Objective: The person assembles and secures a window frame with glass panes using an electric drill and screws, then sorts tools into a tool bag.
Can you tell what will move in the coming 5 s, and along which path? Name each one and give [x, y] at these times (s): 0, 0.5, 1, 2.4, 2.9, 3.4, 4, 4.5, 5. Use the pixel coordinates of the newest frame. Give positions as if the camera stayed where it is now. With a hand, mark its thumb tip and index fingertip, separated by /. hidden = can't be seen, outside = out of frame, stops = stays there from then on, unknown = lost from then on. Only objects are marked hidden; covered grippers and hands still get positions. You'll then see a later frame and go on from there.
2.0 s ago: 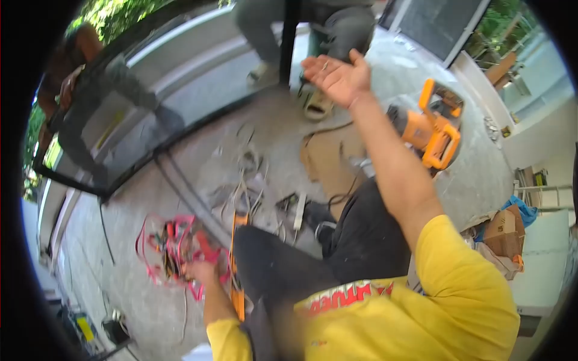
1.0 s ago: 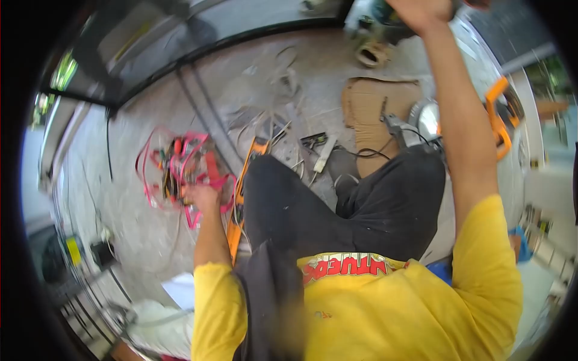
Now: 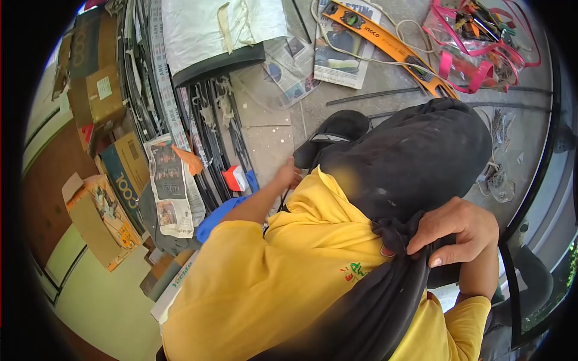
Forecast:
small silver screw: hidden hidden hidden hidden hidden hidden [499, 192] [493, 269] outside
left hand: [295, 160]/[299, 174] [295, 120]/[291, 122] outside/[388, 344] outside/[412, 347] unknown
right hand: [429, 266]/[412, 250] [442, 256]/[454, 212] [472, 203]/[472, 193] [490, 202]/[487, 200] unknown

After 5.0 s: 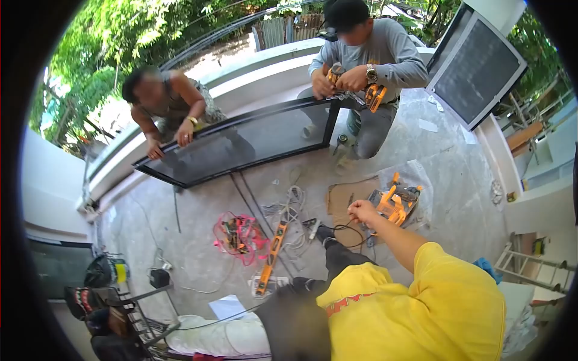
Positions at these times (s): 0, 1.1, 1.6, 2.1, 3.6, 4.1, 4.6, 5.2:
black window frame with mesh panel: [240, 142] [240, 142] [240, 142] [255, 140] [258, 144] [258, 141] stops
small silver screw: [350, 212] [366, 201] [366, 207] hidden hidden hidden [353, 124] [354, 121]
right hand: [348, 208]/[348, 209] [367, 196]/[366, 197] [369, 203]/[367, 203] [348, 220]/[347, 222] [349, 244]/[349, 245] [339, 196]/[339, 198] [354, 124]/[352, 125] [356, 120]/[353, 122]

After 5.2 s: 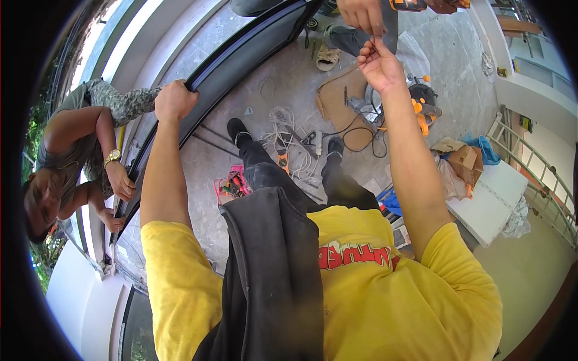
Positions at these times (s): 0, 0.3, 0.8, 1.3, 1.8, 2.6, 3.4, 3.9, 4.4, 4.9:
black window frame with mesh panel: [199, 92] [197, 91] [219, 67] [208, 66] [204, 81] [196, 78] stops
left hand: [192, 93]/[184, 89] [192, 92]/[185, 89] [187, 96]/[180, 96] [172, 111]/[162, 104] [190, 97]/[183, 94] stops
right hand: [376, 37]/[371, 40] [375, 39]/[368, 41] [292, 79]/[293, 75] [274, 84]/[273, 84] [314, 130]/[315, 128] [211, 35]/[216, 34] stops

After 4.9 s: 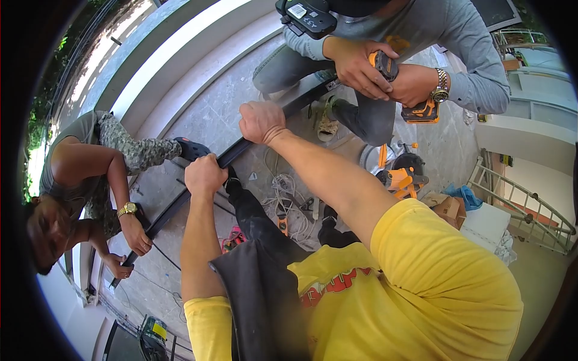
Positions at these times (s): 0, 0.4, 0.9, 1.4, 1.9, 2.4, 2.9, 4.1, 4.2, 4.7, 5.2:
right hand: [242, 118]/[247, 117] [242, 116]/[247, 117] [242, 117]/[247, 117] [243, 117]/[247, 117] [242, 116]/[248, 116] [244, 115]/[249, 116] [247, 112]/[249, 112] [246, 155]/[242, 132] [245, 144]/[232, 124] [247, 150]/[249, 137] [240, 150]/[244, 135]

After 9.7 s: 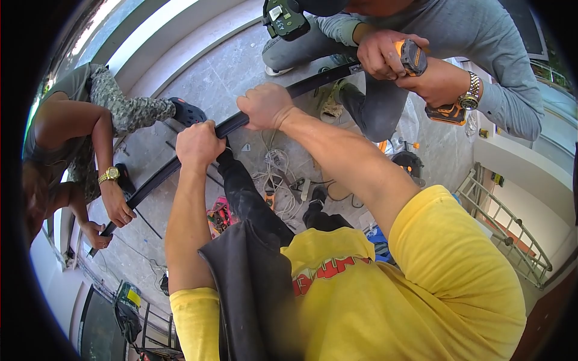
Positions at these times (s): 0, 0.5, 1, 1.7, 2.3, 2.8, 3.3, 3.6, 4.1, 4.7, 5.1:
black window frame with mesh panel: [229, 125] [229, 125] [229, 124] [229, 124] [229, 125] [230, 123] [229, 123] [229, 122] [243, 118] [238, 93] [235, 86]
left hand: [217, 138]/[210, 134] [220, 137]/[210, 135] [219, 137]/[210, 135] [218, 137]/[209, 134] [218, 137]/[209, 131] [220, 135]/[210, 131] [219, 135]/[210, 129] [218, 136]/[210, 129] [216, 135]/[205, 132] [194, 130]/[187, 125] [198, 133]/[193, 126]
right hand: [244, 123]/[249, 107] [244, 123]/[249, 108] [243, 123]/[249, 108] [243, 122]/[248, 107] [239, 121]/[248, 107] [241, 120]/[249, 105] [241, 118]/[249, 104] [243, 116]/[249, 104] [256, 159]/[260, 149] [273, 163]/[272, 164] [273, 157]/[272, 157]

